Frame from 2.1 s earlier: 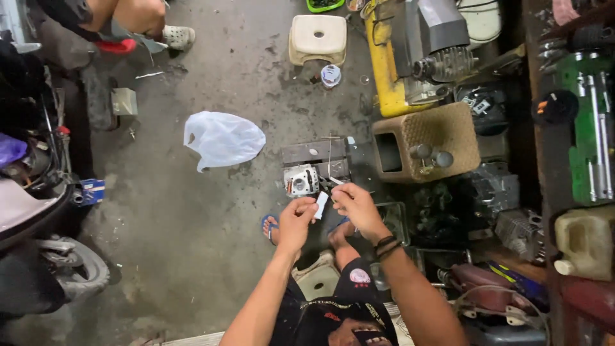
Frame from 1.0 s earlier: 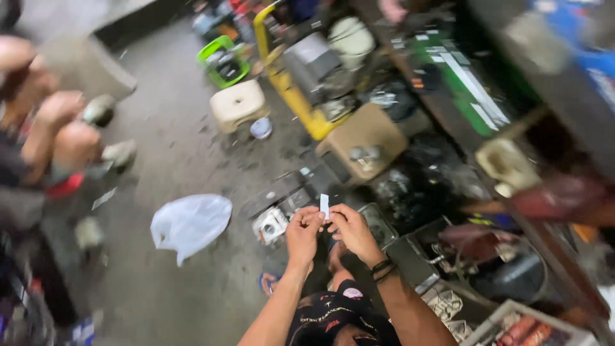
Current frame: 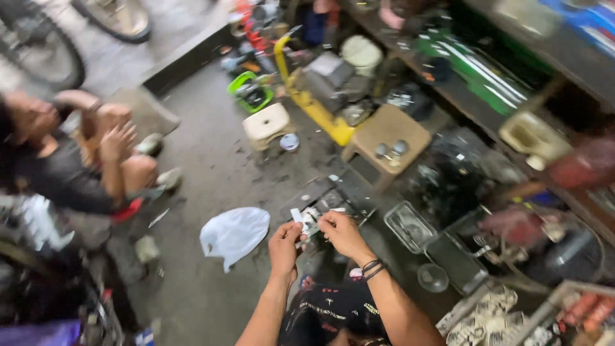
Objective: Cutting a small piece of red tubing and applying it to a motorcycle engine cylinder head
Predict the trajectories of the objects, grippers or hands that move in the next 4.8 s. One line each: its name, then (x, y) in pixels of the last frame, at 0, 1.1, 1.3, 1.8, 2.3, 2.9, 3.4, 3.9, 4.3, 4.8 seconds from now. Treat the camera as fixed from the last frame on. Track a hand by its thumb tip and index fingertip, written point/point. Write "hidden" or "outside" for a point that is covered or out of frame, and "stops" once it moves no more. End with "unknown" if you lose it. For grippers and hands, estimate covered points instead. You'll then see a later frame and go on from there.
small white paper strip: (298, 219) (187, 183) (208, 145) (271, 55) (327, 23) (326, 19) (321, 16) (287, 96) (250, 130) (242, 156)
black-handled scissors: hidden hidden hidden hidden hidden hidden (341, 52) (251, 117) (208, 173) (201, 164)
left hand: (300, 224)/(301, 224) (187, 188)/(191, 188) (205, 149)/(209, 152) (270, 54)/(272, 61) (326, 23)/(326, 31) (326, 19)/(326, 25) (314, 21)/(322, 23) (271, 92)/(282, 93) (239, 128)/(254, 130) (228, 153)/(243, 156)
right hand: (321, 223)/(320, 223) (277, 178)/(275, 172) (284, 149)/(284, 145) (326, 57)/(328, 57) (361, 5)/(364, 6) outside/(369, 3) (343, 61)/(336, 63) (232, 109)/(253, 113) (197, 157)/(217, 172) (188, 152)/(209, 166)

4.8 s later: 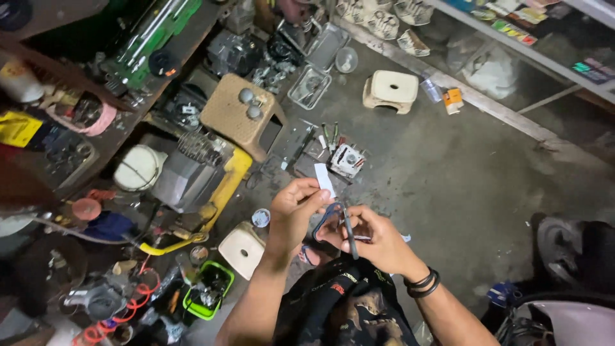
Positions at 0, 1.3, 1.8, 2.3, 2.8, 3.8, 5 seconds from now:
small white paper strip: (325, 180) outside outside outside (323, 6) (410, 36) (357, 136)
black-handled scissors: (349, 229) (546, 49) outside (382, 1) (356, 15) (414, 25) (350, 129)
left hand: (329, 191)/(322, 184) outside outside outside (339, 3)/(335, 10) (423, 27)/(418, 36) (361, 130)/(361, 133)
right hand: (342, 249)/(346, 221) (546, 60)/(537, 45) (496, 4)/outside (399, 5)/(379, 7) (376, 15)/(361, 20) (435, 15)/(422, 30) (357, 125)/(350, 131)

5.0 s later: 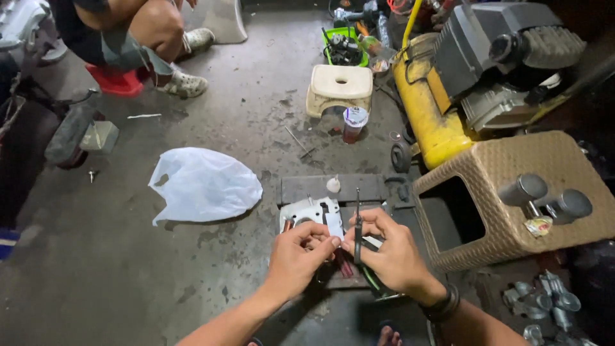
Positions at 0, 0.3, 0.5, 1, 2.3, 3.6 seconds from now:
small white paper strip: (335, 227) (334, 259) (328, 269) (298, 299) (208, 243) (250, 246)
black-handled scissors: (357, 229) (359, 259) (355, 272) (339, 288) (134, 208) (289, 283)
left hand: (334, 246)/(332, 242) (335, 276)/(334, 273) (331, 290)/(330, 286) (296, 318)/(299, 311) (215, 257)/(219, 254) (250, 264)/(252, 251)
right hand: (350, 250)/(354, 225) (351, 279)/(355, 252) (349, 294)/(348, 266) (328, 317)/(332, 285) (151, 255)/(153, 217) (286, 323)/(277, 277)

